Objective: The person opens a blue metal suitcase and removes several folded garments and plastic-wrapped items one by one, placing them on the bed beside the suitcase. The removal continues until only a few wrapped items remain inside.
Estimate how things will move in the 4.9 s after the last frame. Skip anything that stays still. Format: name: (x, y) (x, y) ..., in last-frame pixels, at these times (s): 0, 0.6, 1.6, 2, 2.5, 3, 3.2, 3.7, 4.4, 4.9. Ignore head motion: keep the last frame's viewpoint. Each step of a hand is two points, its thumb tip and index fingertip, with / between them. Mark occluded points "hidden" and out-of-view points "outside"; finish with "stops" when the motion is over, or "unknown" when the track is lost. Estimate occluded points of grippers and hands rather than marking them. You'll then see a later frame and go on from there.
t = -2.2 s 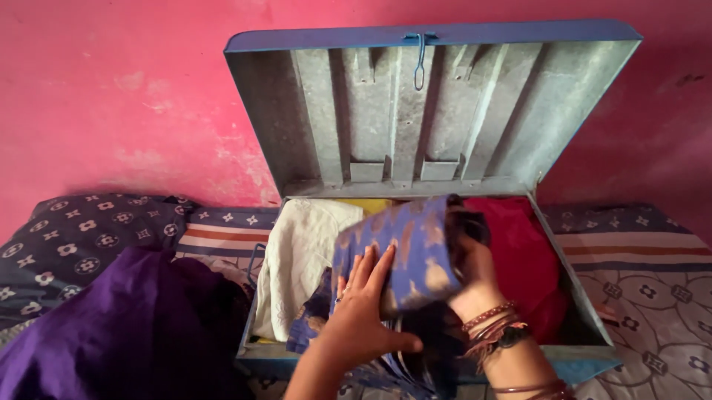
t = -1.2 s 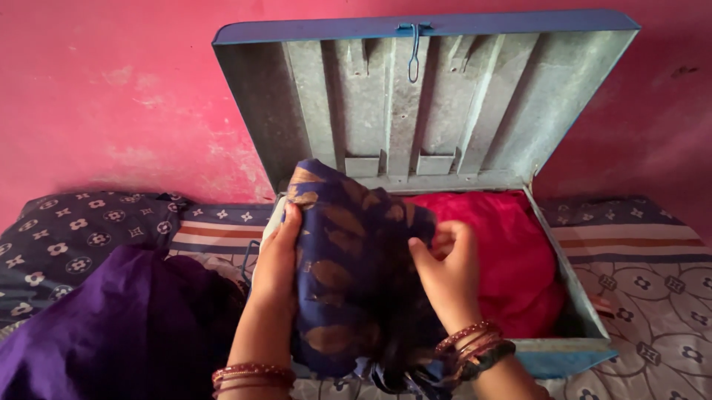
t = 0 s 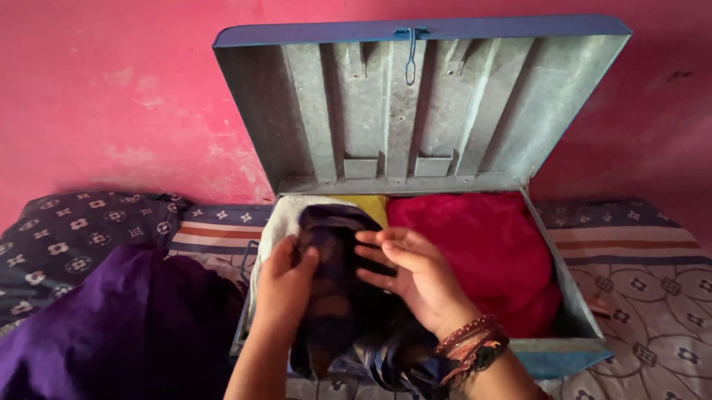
blue garment with gold leaf pattern: (339, 291) (348, 280) (347, 266) (344, 265) (128, 184) (150, 346) (113, 341) (117, 350) (137, 348) (137, 348)
left hand: (318, 253)/(319, 242) (365, 259)/(368, 248) (359, 278)/(290, 211) (319, 257)/(316, 237) (145, 132)/(129, 104) (180, 302)/(108, 239) (216, 347)/(166, 282) (156, 374)/(145, 344) (334, 294)/(298, 261) (363, 296)/(311, 255)
right hand: (387, 243)/(380, 236) (332, 304)/(351, 226) (360, 212)/(356, 203) (356, 236)/(352, 208) (310, 254)/(310, 214) (205, 295)/(218, 231) (214, 303)/(229, 245) (257, 301)/(265, 258) (348, 285)/(358, 261) (357, 301)/(369, 278)

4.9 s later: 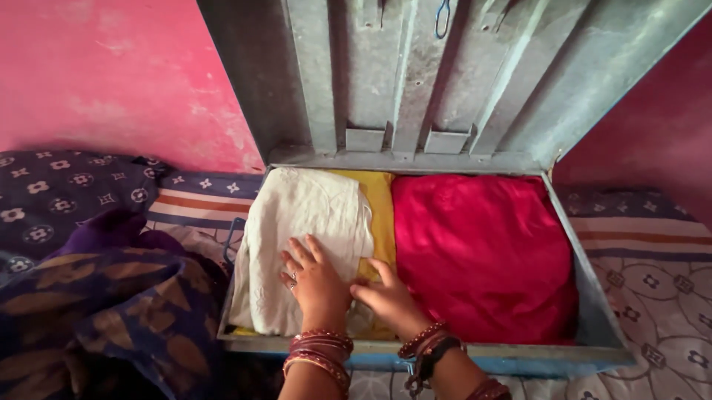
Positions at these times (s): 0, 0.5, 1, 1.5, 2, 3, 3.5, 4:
white cloth: (303, 244) (306, 251) (346, 281) (200, 308) outside (42, 291) stops
yellow dotted plastic bag of clothes: (378, 228) (378, 228) (378, 228) (378, 228) (378, 228) (378, 228) (321, 259) (318, 272)
left hand: (360, 283)/(304, 235) (307, 265)/(297, 242) (379, 316)/(364, 268) (208, 261)/(197, 248) (171, 247)/(56, 226) (354, 316)/(312, 280) (366, 323)/(300, 277) (354, 329)/(297, 273)
right hand: (353, 287)/(367, 261) (356, 273)/(373, 256) (376, 255)/(386, 220) (279, 323)/(259, 299) (306, 302)/(298, 276) (374, 319)/(379, 313) (399, 281)/(396, 288) (392, 226)/(385, 229)

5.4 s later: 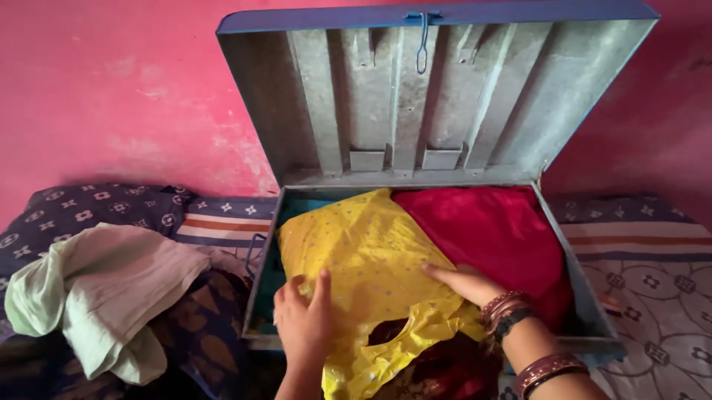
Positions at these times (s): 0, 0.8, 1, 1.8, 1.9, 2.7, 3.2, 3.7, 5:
yellow dotted plastic bag of clothes: (367, 278) (345, 263) (311, 237) (67, 355) (75, 369) (74, 355) stops
teal Fashion Adda plastic bag: (284, 239) (284, 239) (284, 239) (284, 239) (284, 239) (284, 239) (284, 239) (284, 239) (319, 267)
left hand: (329, 279)/(307, 284) (290, 271)/(258, 254) (256, 248)/(217, 228) (70, 398)/(40, 381) outside/(69, 389) (269, 282)/(252, 274) (380, 303)/(358, 284) (354, 310)/(345, 298) (314, 284)/(322, 279)
right hand: (425, 267)/(433, 273) (392, 228)/(395, 211) (373, 209)/(375, 191) (151, 342)/(136, 293) (151, 355)/(130, 318) (298, 281)/(299, 263) (427, 284)/(437, 259) (400, 295)/(410, 268) (358, 322)/(379, 284)

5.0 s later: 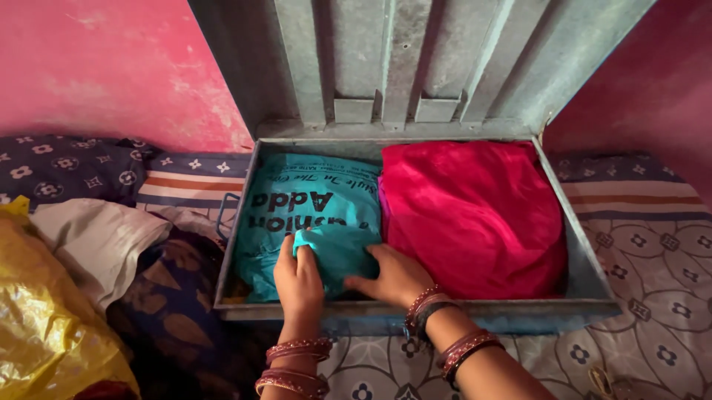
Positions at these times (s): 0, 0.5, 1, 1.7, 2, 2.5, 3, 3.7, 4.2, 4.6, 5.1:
teal Fashion Adda plastic bag: (309, 222) (315, 225) (311, 222) (314, 225) (310, 230) (313, 228) (322, 204) (47, 229) (68, 322) (38, 316) (38, 316)
left hand: (302, 243)/(311, 238) (354, 269)/(332, 232) (320, 270)/(322, 245) (277, 249)/(259, 242) (295, 270)/(267, 257) (220, 237)/(239, 252) (258, 229)/(315, 211) outside (80, 276)/(4, 271) (233, 229)/(190, 198) (311, 273)/(290, 244)
right hand: (350, 284)/(372, 244) (390, 251)/(385, 256) (377, 253)/(386, 229) (392, 242)/(384, 235) (377, 210)/(364, 221) (365, 154)/(357, 154) (320, 105)/(307, 91) (134, 208)/(135, 179) (167, 299)/(186, 262) (299, 246)/(303, 238) (354, 273)/(365, 274)

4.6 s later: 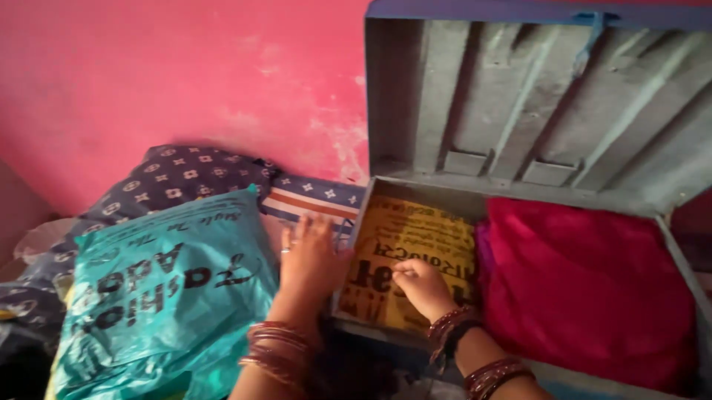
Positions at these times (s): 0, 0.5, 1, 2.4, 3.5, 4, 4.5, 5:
yellow bag with black lettering: (417, 261) (417, 261) (417, 261) (466, 248) (442, 255) (441, 253) (432, 256) (469, 240)
left hand: (352, 246)/(321, 213) (406, 301)/(388, 270) (404, 302)/(389, 282) (417, 312)/(400, 277) (374, 291)/(374, 274) (376, 294)/(373, 274) (370, 297)/(372, 291) (417, 294)/(387, 266)
right hand: (395, 273)/(397, 266) (435, 311)/(445, 315) (435, 304)/(444, 310) (456, 274)/(460, 274) (445, 306)/(456, 314) (452, 323)/(462, 323) (455, 313)/(458, 311) (467, 234)/(462, 228)

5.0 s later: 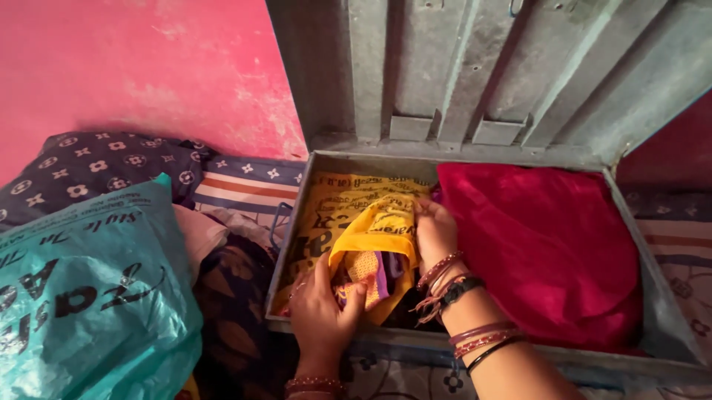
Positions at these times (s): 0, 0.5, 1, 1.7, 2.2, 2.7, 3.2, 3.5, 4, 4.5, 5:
yellow bag with black lettering: (362, 239) (360, 240) (363, 217) (408, 223) (439, 262) (425, 259) (438, 268) (444, 268) (434, 267) (417, 267) (407, 258)
left hand: (361, 281)/(328, 253) (366, 300)/(342, 272) (357, 257)/(323, 243) (451, 246)/(410, 231) (473, 343)/(429, 292) (398, 284)/(396, 282) (397, 252)/(385, 260) (402, 245)/(388, 244) (462, 304)/(449, 282) (388, 292)/(343, 266) (348, 275)/(321, 285)
right hand: (415, 207)/(411, 202) (424, 221)/(410, 232) (404, 197)/(391, 202) (482, 172)/(462, 162) (517, 193)/(487, 214) (507, 199)/(489, 218) (447, 351)/(432, 313) (443, 342)/(413, 316) (423, 305)/(417, 282) (445, 269)/(451, 258) (467, 258)/(469, 242)

